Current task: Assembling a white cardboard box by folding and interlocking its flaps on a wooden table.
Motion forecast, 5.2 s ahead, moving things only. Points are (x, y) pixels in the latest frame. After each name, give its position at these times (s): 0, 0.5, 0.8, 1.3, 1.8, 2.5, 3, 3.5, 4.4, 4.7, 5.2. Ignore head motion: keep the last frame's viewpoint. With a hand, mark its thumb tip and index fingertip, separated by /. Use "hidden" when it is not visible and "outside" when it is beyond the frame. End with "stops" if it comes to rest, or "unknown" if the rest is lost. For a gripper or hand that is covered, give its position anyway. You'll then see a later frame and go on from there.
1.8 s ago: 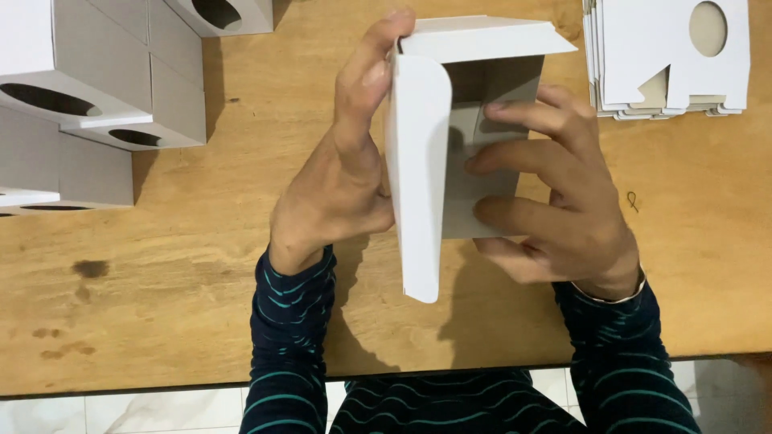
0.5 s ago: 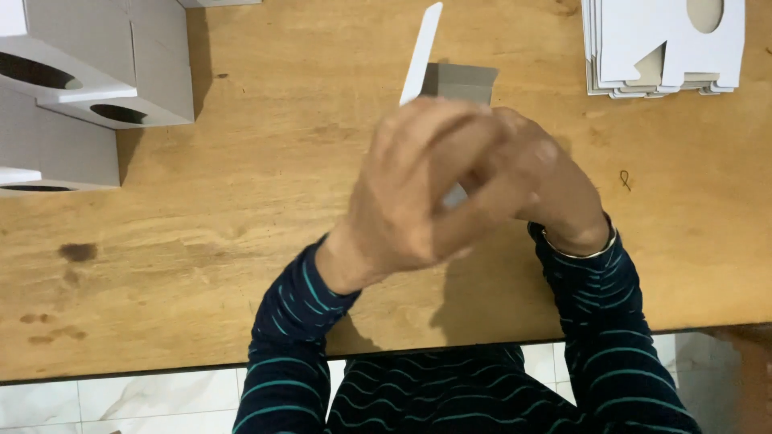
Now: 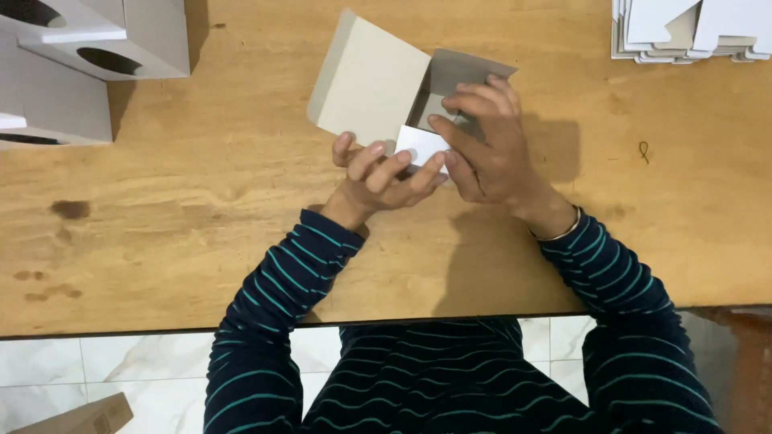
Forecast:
white cardboard box with open lid: (442, 115) (450, 95) (441, 90) (439, 73) (440, 66) (446, 51) (452, 47) (448, 58) stops
left hand: (445, 168)/(442, 155) (423, 142)/(418, 127) (413, 130)/(418, 114) (410, 124)/(414, 115) (411, 112)/(416, 107) (421, 101)/(427, 94) (423, 108)/(429, 105) (426, 112)/(428, 111) (419, 111)/(421, 117) stops
right hand: (448, 151)/(434, 122) (459, 146)/(458, 132) (465, 123)/(456, 116) (459, 118)/(455, 116) (460, 109)/(455, 106) (441, 94)/(435, 94) (447, 103)/(437, 108) (443, 107)/(441, 118) (441, 114)/(436, 119) (443, 112)/(440, 120) (442, 112)/(443, 118)

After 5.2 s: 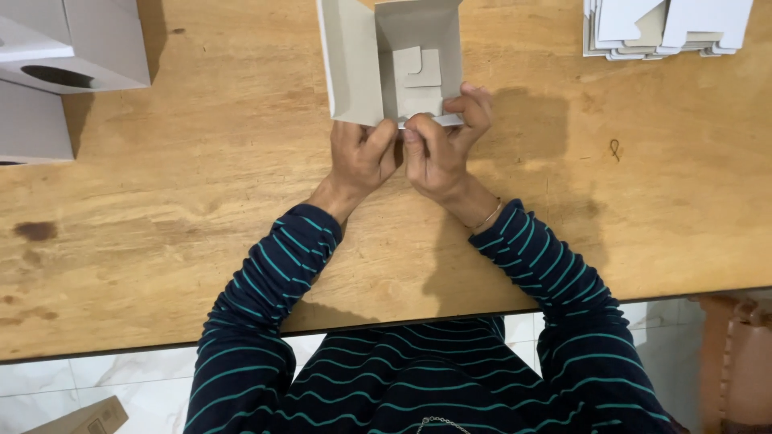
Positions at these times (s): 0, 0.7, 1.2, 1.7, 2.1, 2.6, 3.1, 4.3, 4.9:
left hand: (389, 125)/(391, 132) (392, 125)/(397, 127) (392, 124)/(401, 122) (397, 121)/(399, 117) (397, 120)/(400, 118) (399, 120)/(399, 118) (400, 121)/(404, 115) (390, 121)/(396, 118) (390, 121)/(395, 120)
right hand: (411, 126)/(414, 131) (413, 121)/(418, 123) (417, 120)/(421, 123) (418, 118)/(418, 124) (418, 118)/(418, 121) (419, 118)/(417, 121) (416, 117)/(419, 121) (423, 115)/(423, 117) (423, 115)/(425, 119)

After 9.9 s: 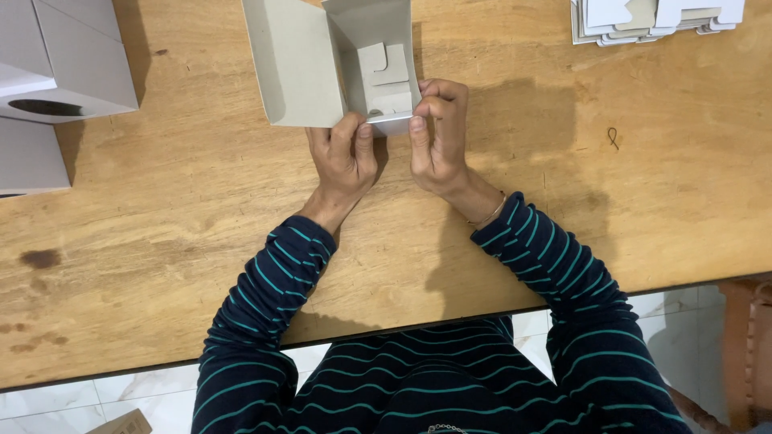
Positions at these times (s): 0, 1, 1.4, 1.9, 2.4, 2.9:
left hand: (363, 127)/(366, 124) (364, 121)/(368, 123) (369, 123)/(375, 121) (383, 130)/(388, 129) (384, 139)/(390, 139) (380, 135)/(386, 137)
right hand: (420, 117)/(415, 118) (417, 117)/(414, 119) (413, 117)/(410, 121) (403, 126)/(406, 133) (400, 132)/(404, 139) (408, 132)/(409, 143)

